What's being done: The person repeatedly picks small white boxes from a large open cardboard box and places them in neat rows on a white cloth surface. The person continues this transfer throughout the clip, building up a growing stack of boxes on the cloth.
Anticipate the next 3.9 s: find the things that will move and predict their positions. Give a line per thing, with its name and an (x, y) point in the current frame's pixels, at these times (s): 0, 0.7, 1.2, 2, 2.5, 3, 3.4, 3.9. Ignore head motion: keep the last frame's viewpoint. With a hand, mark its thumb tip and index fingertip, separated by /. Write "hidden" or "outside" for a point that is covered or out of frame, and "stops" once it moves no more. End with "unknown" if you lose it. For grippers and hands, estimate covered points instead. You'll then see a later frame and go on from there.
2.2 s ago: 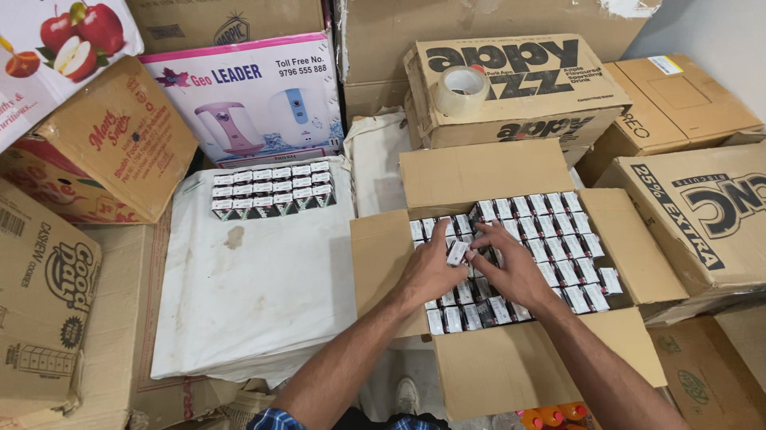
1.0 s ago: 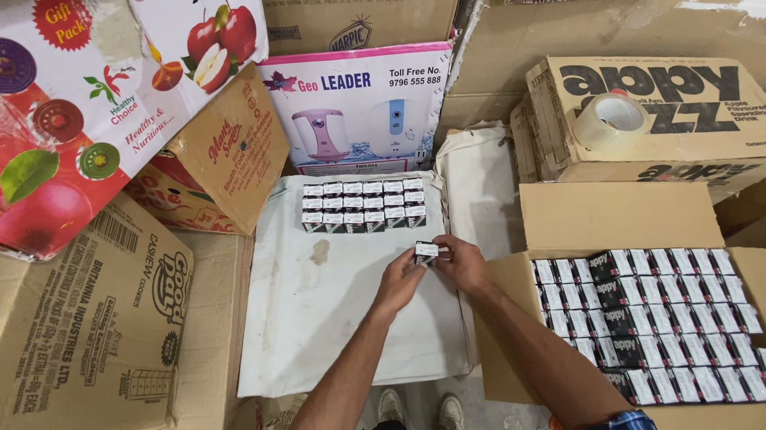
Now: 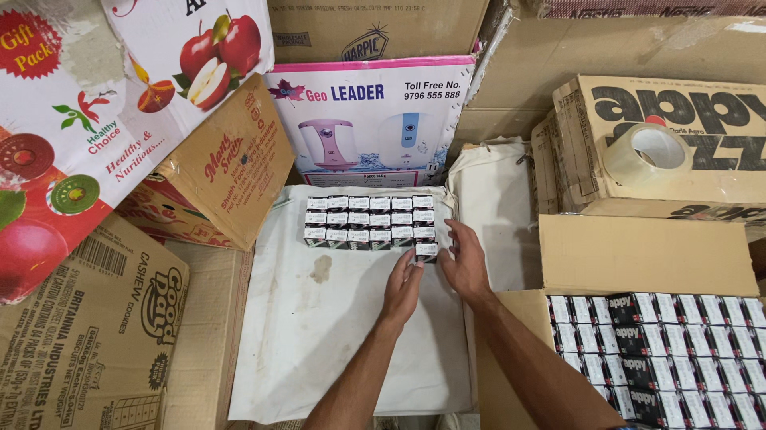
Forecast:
small white-topped black drink carton: outside outside outside outside (631, 390) (505, 359) (430, 327) (402, 280)
left hand: (420, 263)/(412, 249) (476, 318)/(487, 276) (616, 416)/(626, 392) outside/(683, 418) (640, 414)/(623, 366) (500, 339)/(491, 329) (425, 311)/(425, 314) (378, 285)/(388, 287)
right hand: (445, 252)/(446, 221) (547, 320)/(537, 264) (675, 416)/(648, 395) outside outside/(662, 379) (535, 380)/(524, 354) (444, 351)/(432, 313) (414, 292)/(401, 271)

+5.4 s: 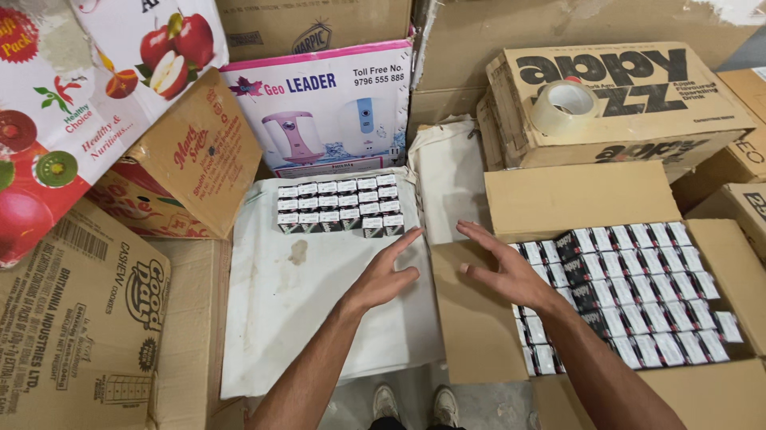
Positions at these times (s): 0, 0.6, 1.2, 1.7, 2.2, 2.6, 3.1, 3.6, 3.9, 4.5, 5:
small white-topped black drink carton: (626, 352) (626, 352) (626, 352) (598, 344) (547, 302) (451, 274) (362, 243) (351, 228) stops
left hand: (413, 277)/(422, 231) (551, 302)/(566, 259) (648, 379)/(608, 383) (624, 370)/(580, 367) (561, 321)/(533, 315) (448, 285)/(436, 266) (355, 253)/(350, 238) (335, 232)/(338, 224) (343, 238)/(339, 226) (363, 262)/(363, 222) (485, 282)/(487, 236)
right hand: (464, 273)/(457, 229) (626, 314)/(622, 263) (658, 376)/(647, 369) (641, 373)/(625, 365) (568, 323)/(577, 304) (460, 293)/(458, 256) (376, 251)/(369, 229) (361, 233)/(357, 218) (365, 233)/(358, 216) (396, 250)/(387, 206) (538, 286)/(529, 243)

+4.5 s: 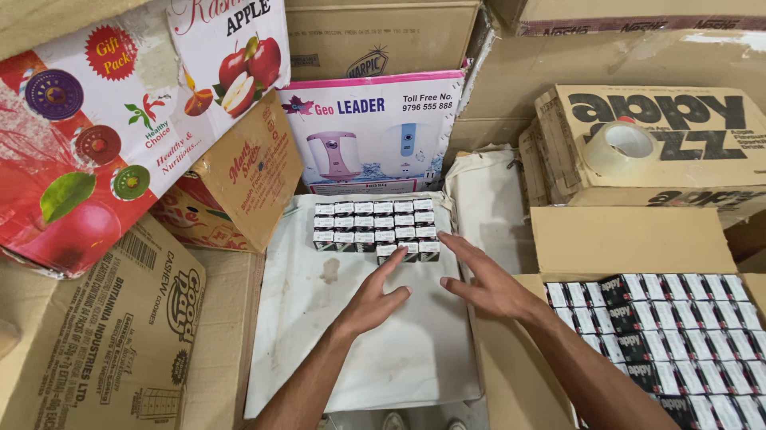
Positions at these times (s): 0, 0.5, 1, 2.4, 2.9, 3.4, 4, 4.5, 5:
small white-topped black drink carton: (667, 377) (667, 377) (667, 377) (543, 323) (433, 308) (376, 273) (365, 253) stops
left hand: (407, 292)/(407, 250) (540, 327)/(542, 277) (657, 381)/(640, 346) (557, 343)/(535, 310) (435, 318)/(423, 292) (370, 281)/(366, 270) (348, 256)/(353, 257) (361, 271)/(343, 255) (413, 316)/(410, 266)
right hand: (445, 283)/(436, 236) (597, 336)/(587, 288) (699, 384)/(685, 371) (572, 347)/(564, 307) (451, 326)/(443, 292) (387, 285)/(386, 262) (378, 261)/(374, 243) (387, 272)/(380, 248) (433, 298)/(432, 257)

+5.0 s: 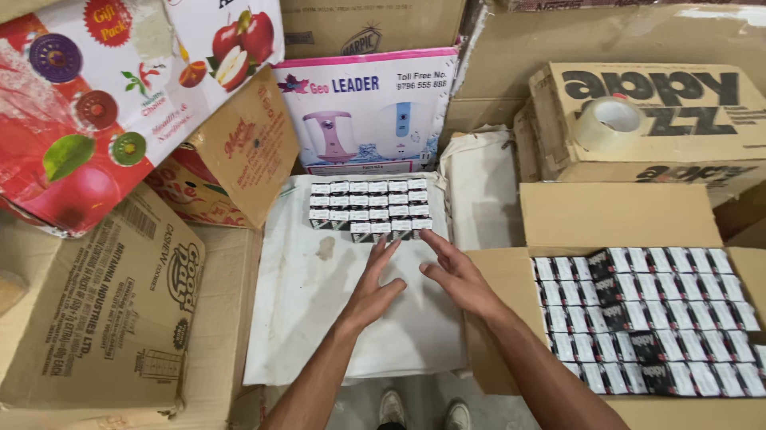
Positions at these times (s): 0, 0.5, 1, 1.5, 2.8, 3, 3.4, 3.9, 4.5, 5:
small white-topped black drink carton: (636, 315) (636, 315) (636, 315) (627, 314) (494, 295) (449, 295) (378, 276) (332, 240) (339, 234) (339, 234)
left hand: (403, 285)/(401, 239) (534, 313)/(540, 268) (622, 335)/(609, 304) (644, 338)/(613, 305) (501, 304)/(487, 279) (451, 301)/(441, 276) (367, 283)/(362, 269) (294, 234)/(314, 237) (325, 245)/(312, 231) (407, 261)/(406, 231)
right hand: (422, 268)/(422, 230) (567, 319)/(565, 279) (669, 338)/(665, 325) (657, 342)/(655, 320) (512, 311)/(510, 279) (463, 312)/(462, 279) (385, 291)/(386, 265) (341, 245)/(337, 231) (363, 239)/(354, 220) (500, 280)/(503, 252)

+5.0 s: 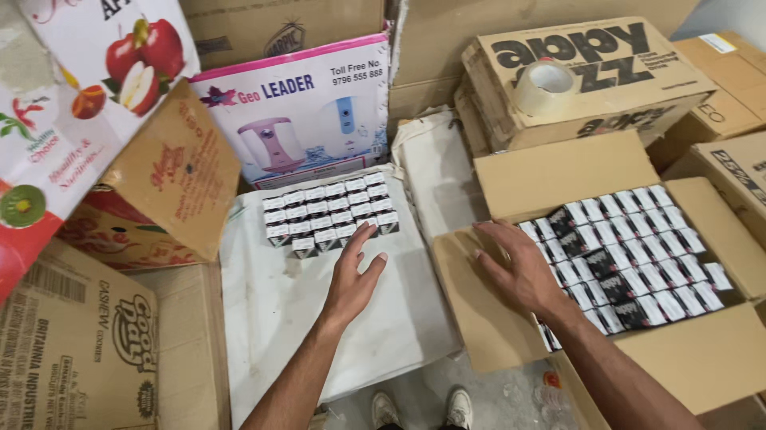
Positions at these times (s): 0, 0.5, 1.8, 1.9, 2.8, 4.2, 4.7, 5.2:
small white-topped black drink carton: (586, 238) (586, 238) (578, 234) (579, 229) (396, 252) (280, 248) stops
left hand: (383, 257)/(376, 226) (560, 272)/(557, 247) (584, 249)/(570, 225) (587, 247)/(569, 218) (391, 262)/(379, 244) (284, 258)/(265, 241) (326, 264)/(325, 218) (472, 271)/(476, 222)
right hand: (479, 255)/(476, 227) (615, 264)/(618, 241) (608, 251)/(605, 216) (603, 244)/(601, 208) (411, 267)/(406, 228) (298, 254)/(290, 234) (366, 245)/(361, 208) (522, 262)/(513, 222)

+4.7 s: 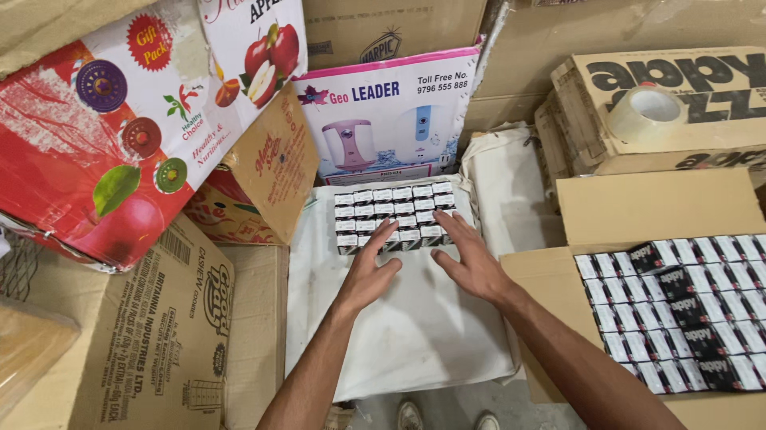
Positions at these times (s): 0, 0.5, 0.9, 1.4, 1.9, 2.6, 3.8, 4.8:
small white-topped black drink carton: (663, 253) (663, 253) (663, 253) (657, 250) (642, 252) (625, 274) (459, 252) (469, 246)
left hand: (395, 265)/(398, 221) (546, 296)/(556, 247) (668, 316)/(659, 267) (687, 282)/(657, 246) (658, 265)/(626, 239) (630, 288)/(601, 233) (439, 242)/(445, 253) (470, 264)/(471, 239)
right hand: (435, 253)/(434, 215) (599, 296)/(594, 252) (683, 301)/(689, 266) (683, 295)/(676, 259) (686, 294)/(675, 258) (647, 289)/(648, 251) (476, 259)/(468, 245) (514, 242)/(506, 212)

